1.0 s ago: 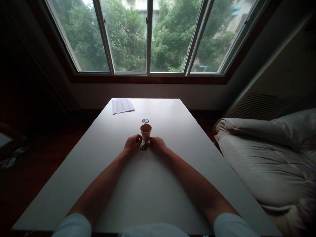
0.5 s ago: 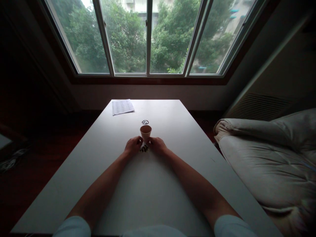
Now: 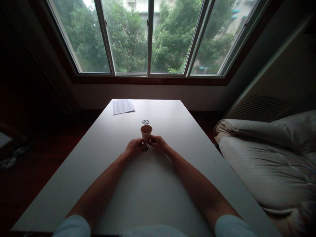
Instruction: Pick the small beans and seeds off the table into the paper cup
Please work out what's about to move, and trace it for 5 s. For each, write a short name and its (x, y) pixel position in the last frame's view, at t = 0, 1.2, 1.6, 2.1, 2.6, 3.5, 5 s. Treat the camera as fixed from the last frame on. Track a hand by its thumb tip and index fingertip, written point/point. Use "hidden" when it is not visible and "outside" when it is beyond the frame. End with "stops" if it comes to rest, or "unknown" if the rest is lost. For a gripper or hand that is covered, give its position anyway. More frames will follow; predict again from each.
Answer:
small bean: (150, 140) (153, 129) hidden hidden hidden hidden hidden
small bean: hidden hidden hidden hidden (143, 139) (142, 132) hidden
left hand: (145, 144)/(146, 143) (145, 145)/(147, 144) (143, 146)/(146, 144) (145, 146)/(145, 144) (143, 142)/(145, 142) (142, 133)/(142, 133) (139, 144)/(141, 145)
right hand: (148, 143)/(148, 143) (155, 130)/(153, 131) (158, 131)/(157, 132) (157, 132)/(156, 133) (157, 133)/(155, 133) (156, 134)/(154, 134) (150, 146)/(146, 145)

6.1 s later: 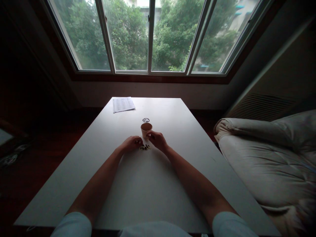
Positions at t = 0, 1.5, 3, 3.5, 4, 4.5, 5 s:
small bean: (147, 135) (146, 135) (151, 128) hidden hidden hidden hidden
small bean: hidden hidden hidden hidden (144, 138) (142, 127) hidden
left hand: (140, 145)/(143, 145) (143, 137)/(142, 135) (140, 144)/(140, 143) (141, 144)/(141, 144) (143, 140)/(144, 140) (143, 130)/(143, 130) (139, 130)/(140, 130)
right hand: (149, 137)/(147, 136) (148, 137)/(146, 137) (152, 130)/(151, 129) (152, 129)/(151, 129) (156, 129)/(155, 129) stops

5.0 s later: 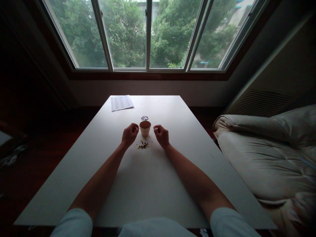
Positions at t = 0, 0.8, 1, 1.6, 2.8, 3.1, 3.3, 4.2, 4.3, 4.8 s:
left hand: (139, 129)/(139, 129) (148, 147)/(149, 140) (147, 144)/(147, 139) (138, 140)/(139, 139) (141, 141)/(142, 139) (139, 140)/(143, 138) (141, 140)/(144, 139) (139, 146)/(141, 145) (139, 146)/(141, 146) (141, 142)/(143, 142)
right hand: (156, 128)/(155, 129) (153, 136)/(152, 136) (152, 137)/(150, 136) (151, 139)/(148, 138) (150, 143)/(147, 140) (150, 141)/(147, 140) stops

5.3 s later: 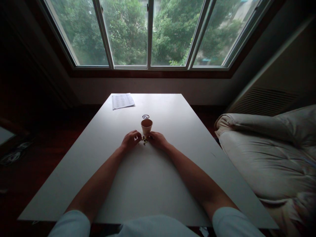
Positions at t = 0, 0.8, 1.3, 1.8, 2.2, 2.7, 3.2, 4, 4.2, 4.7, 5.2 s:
left hand: (140, 138)/(141, 139) (143, 144)/(145, 142) (143, 143)/(145, 142) (144, 141)/(145, 140) (139, 127)/(140, 127) (140, 127)/(141, 126) (134, 130)/(135, 130) (140, 138)/(139, 138) (139, 139)/(139, 140) (139, 141)/(139, 142) (139, 139)/(143, 136)
right hand: (149, 139)/(147, 137) (154, 132)/(153, 131) (153, 134)/(152, 132) (152, 136)/(150, 135) (151, 137)/(149, 137) (150, 138)/(149, 137) (151, 138)/(149, 137) (149, 138)/(149, 137) (149, 138)/(148, 137) (150, 138)/(148, 137) (151, 130)/(151, 130)

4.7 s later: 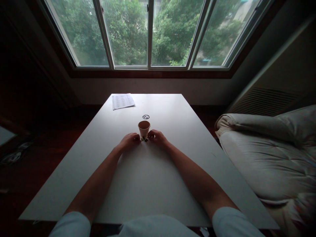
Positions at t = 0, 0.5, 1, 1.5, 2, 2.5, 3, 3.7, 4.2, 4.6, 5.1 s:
left hand: (139, 141)/(139, 142) (140, 140)/(143, 137) (142, 140)/(144, 138) (142, 140)/(145, 137) (142, 141)/(146, 138) (140, 138)/(142, 138) (139, 139)/(142, 139) (140, 141)/(142, 140) (142, 141)/(143, 140) stops
right hand: (150, 138)/(149, 138) (151, 130)/(151, 130) (150, 126)/(150, 126) (153, 130)/(152, 130) (150, 137)/(148, 138) (149, 138)/(146, 137) (150, 137)/(147, 137) (150, 139)/(147, 138) (148, 140)/(146, 138) (149, 139)/(147, 138) (150, 136)/(149, 135)

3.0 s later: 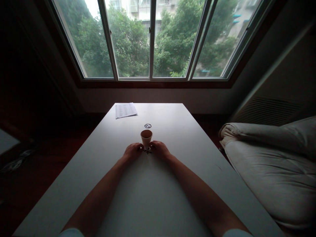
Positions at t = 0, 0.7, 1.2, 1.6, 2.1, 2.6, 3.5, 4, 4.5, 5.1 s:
small bean: hidden hidden hidden hidden (151, 142) (155, 137) (150, 133) hidden hidden hidden
small bean: hidden hidden hidden hidden hidden hidden hidden hidden (144, 143) (141, 136)
left hand: (141, 150)/(144, 149) (142, 152)/(143, 150) (144, 151)/(145, 150) (145, 151)/(147, 150) (145, 151)/(147, 149) (145, 149)/(146, 147) (144, 149)/(146, 147) (144, 149)/(146, 147) (142, 145)/(143, 143) (142, 138)/(142, 137)
right hand: (152, 147)/(149, 147) (152, 149)/(149, 148) (151, 150)/(148, 148) (151, 149)/(149, 148) (152, 146)/(151, 145) (157, 139)/(155, 138) (153, 136)/(151, 134) (154, 139)/(153, 138) (154, 142)/(152, 142) (151, 142)/(150, 143)

